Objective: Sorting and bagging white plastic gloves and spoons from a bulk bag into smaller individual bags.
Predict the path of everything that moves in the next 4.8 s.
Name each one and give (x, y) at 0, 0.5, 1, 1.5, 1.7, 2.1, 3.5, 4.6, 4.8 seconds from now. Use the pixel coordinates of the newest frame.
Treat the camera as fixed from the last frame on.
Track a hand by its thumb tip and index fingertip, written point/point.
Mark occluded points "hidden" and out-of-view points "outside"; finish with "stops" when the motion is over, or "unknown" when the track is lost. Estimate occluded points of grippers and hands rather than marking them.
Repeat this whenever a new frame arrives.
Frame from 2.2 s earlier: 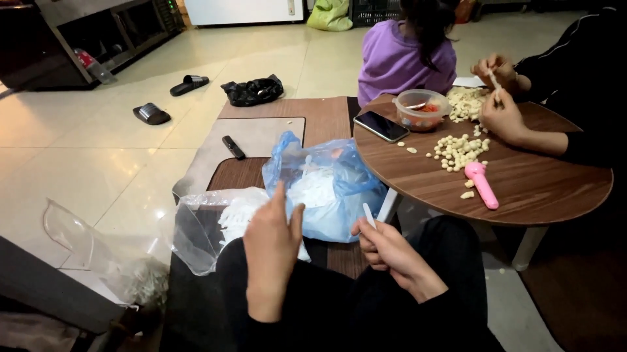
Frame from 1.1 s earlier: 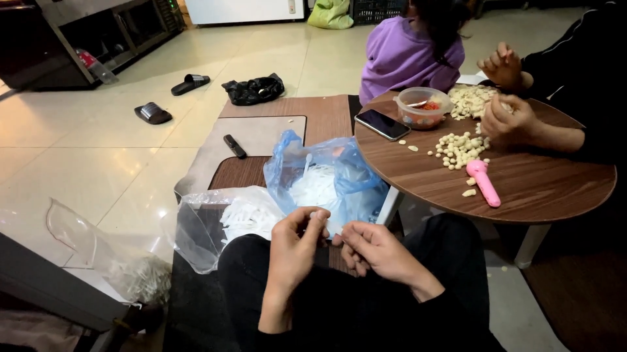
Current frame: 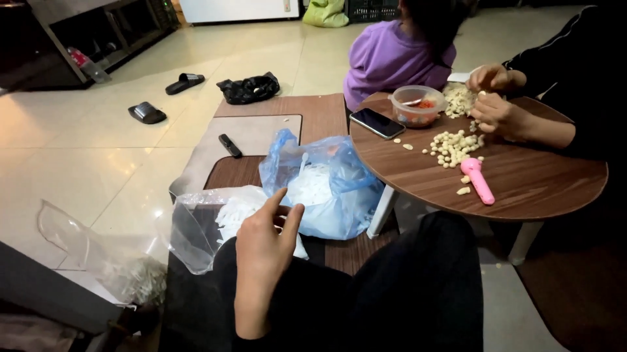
bunch of white plastic spoons: hidden hidden hidden hidden hidden hidden (219, 192) (195, 195) (196, 190)
left hand: (301, 210)/(285, 193) (281, 216)/(267, 202) (197, 213)/(194, 208) (205, 228)/(205, 224) (217, 226)/(212, 225) (238, 231)/(221, 231) (208, 209)/(209, 204) (171, 220)/(183, 214) (173, 217)/(182, 207)
right hand: outside (586, 343)/(598, 337) (315, 212)/(315, 232) (238, 204)/(239, 189) (237, 196)/(238, 181) (250, 234)/(260, 216) (213, 197)/(225, 197) (178, 196)/(187, 194) (180, 194)/(189, 189)

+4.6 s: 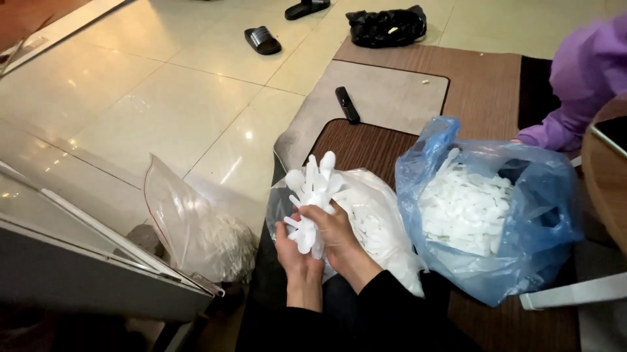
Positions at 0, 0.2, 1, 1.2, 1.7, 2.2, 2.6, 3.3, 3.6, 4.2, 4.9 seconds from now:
bunch of white plastic spoons: (313, 200) (318, 197) (323, 197) (337, 192) (387, 191) (574, 265) outside outside outside outside outside
left hand: (277, 219)/(292, 216) (280, 218)/(294, 210) (288, 209)/(300, 196) (297, 204)/(312, 189) (343, 208)/(357, 192) (439, 267)/(483, 241) (536, 350)/(498, 300) outside outside (486, 298)/(485, 288) (609, 339)/(601, 322)
right hand: (297, 210)/(306, 201) (301, 210)/(311, 198) (297, 219)/(312, 204) (305, 213)/(322, 200) (363, 213)/(375, 198) (533, 274)/(536, 276) outside outside outside outside outside

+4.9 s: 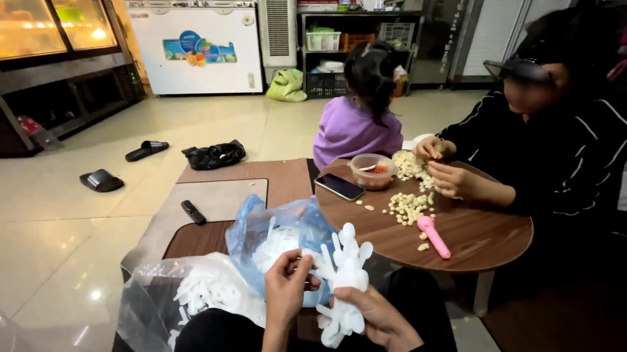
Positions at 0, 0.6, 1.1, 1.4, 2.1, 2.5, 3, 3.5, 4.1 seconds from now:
bunch of white plastic spoons: (345, 284) (343, 277) (347, 274) (344, 281) (337, 291) (344, 284) (341, 289) (336, 299) (342, 294)
white plastic spoon: (315, 260) (258, 260) (210, 265) hidden hidden hidden hidden hidden hidden
white plastic spoon: hidden hidden hidden hidden (302, 281) (140, 308) hidden hidden hidden
white plastic spoon: hidden hidden hidden hidden hidden hidden hidden (312, 278) (164, 314)
left hand: (308, 260)/(309, 257) (246, 263)/(243, 260) (215, 289)/(194, 277) (273, 291)/(248, 275) (286, 266)/(286, 265) (115, 334)/(107, 331) (276, 276)/(264, 268) (308, 272)/(307, 273) (148, 338)/(132, 329)
right hand: (342, 294)/(333, 287) (340, 286)/(332, 289) (345, 284)/(337, 285) (342, 291)/(334, 292) (328, 306)/(326, 296) (334, 300)/(330, 293) (328, 302)/(327, 303) (330, 317)/(325, 304) (336, 311)/(323, 289)

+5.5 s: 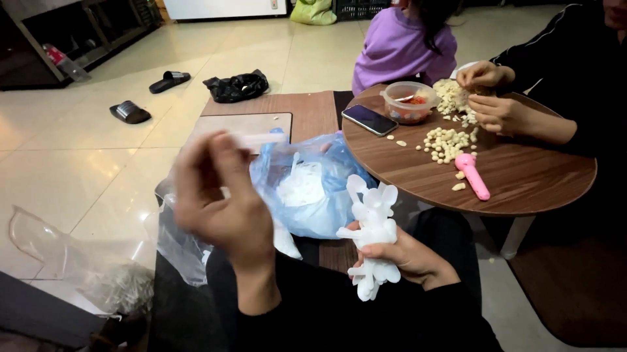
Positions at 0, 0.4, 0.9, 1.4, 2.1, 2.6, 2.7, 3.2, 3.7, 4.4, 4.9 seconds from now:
white plastic spoon: hidden hidden (353, 200) (278, 162) hidden hidden hidden hidden hidden hidden hidden
white plastic spoon: hidden hidden hidden hidden hidden (353, 202) (350, 196) (168, 143) hidden hidden hidden
white plastic spoon: hidden hidden hidden hidden hidden hidden hidden hidden hidden (362, 198) (231, 140)
left hand: (234, 141)/(235, 135) (275, 170)/(269, 159) (355, 191)/(358, 193) (253, 170)/(259, 160) (296, 200)/(278, 192) (347, 186)/(353, 190) (339, 179)/(345, 183) (137, 173)/(138, 160) (305, 200)/(289, 191) (357, 185)/(358, 184) (200, 160)/(195, 157)
right hand: (369, 253)/(354, 230) (372, 253)/(356, 227) (363, 259)/(351, 240) (363, 257)/(347, 233) (364, 249)/(353, 225) (367, 252)/(353, 227) (367, 252)/(353, 225) (374, 243)/(360, 221) (373, 239)/(362, 217) (354, 249)/(351, 246) (358, 252)/(346, 228)

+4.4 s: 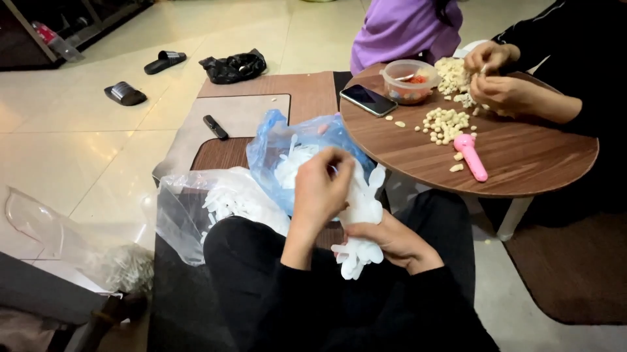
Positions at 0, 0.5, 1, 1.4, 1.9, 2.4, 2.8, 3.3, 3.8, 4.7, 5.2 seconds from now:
bunch of white plastic spoons: (361, 221) (360, 223) (359, 224) (354, 231) (357, 225) (357, 229) (354, 236) (357, 232) (362, 233) (368, 225) (374, 219)
white plastic spoon: (355, 176) (213, 112) hidden hidden hidden hidden hidden hidden hidden hidden hidden
white plastic spoon: hidden hidden hidden (367, 191) (197, 133) hidden hidden hidden hidden hidden hidden
white plastic spoon: hidden hidden hidden hidden hidden hidden (341, 191) (201, 111) hidden hidden hidden
left hand: (349, 163)/(351, 162) (181, 133)/(175, 130) (331, 189)/(323, 168) (362, 178)/(357, 177) (181, 148)/(171, 136) (313, 171)/(308, 158) (335, 180)/(337, 177) (173, 130)/(161, 120) (329, 162)/(325, 150) (179, 142)/(169, 132) (333, 175)/(327, 170)
right hand: (346, 228)/(343, 225) (351, 231)/(339, 208) (348, 231)/(340, 217) (339, 240)/(338, 237) (352, 230)/(338, 206) (345, 237)/(337, 223) (343, 245)/(336, 241) (352, 237)/(335, 214) (352, 235)/(341, 222) (362, 224)/(349, 202) (365, 212)/(353, 197)

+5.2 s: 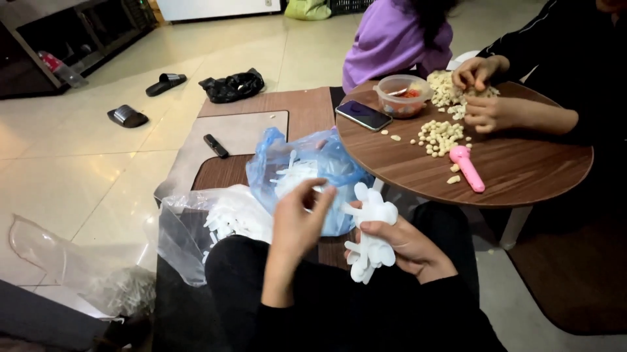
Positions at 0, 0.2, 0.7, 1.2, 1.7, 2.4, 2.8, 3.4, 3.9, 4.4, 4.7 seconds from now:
bunch of white plastic spoons: (371, 231) (372, 231) (372, 235) (374, 224) (388, 210) (407, 198) (393, 205) (407, 203) (397, 207) (382, 211) (377, 211)
white plastic spoon: hidden (356, 209) (343, 190) (208, 126) hidden hidden hidden hidden hidden hidden hidden
white plastic spoon: hidden hidden hidden hidden hidden hidden (368, 201) (276, 143) hidden hidden hidden
left hand: (329, 189)/(323, 184) (348, 203)/(343, 210) (323, 180)/(320, 194) (186, 154)/(188, 151) (332, 200)/(326, 198) (365, 220)/(364, 211) (367, 197)/(361, 193) (256, 156)/(256, 151) (280, 171)/(275, 159) (348, 211)/(345, 210) (339, 208)/(342, 204)
right hand: (362, 225)/(350, 209) (365, 222)/(355, 208) (360, 227)/(350, 214) (372, 215)/(360, 203) (384, 195)/(377, 194) (413, 180)/(404, 183) (389, 193)/(383, 195) (413, 190)/(408, 187) (400, 187)/(396, 189) (377, 194)/(373, 195) (374, 196)/(370, 194)

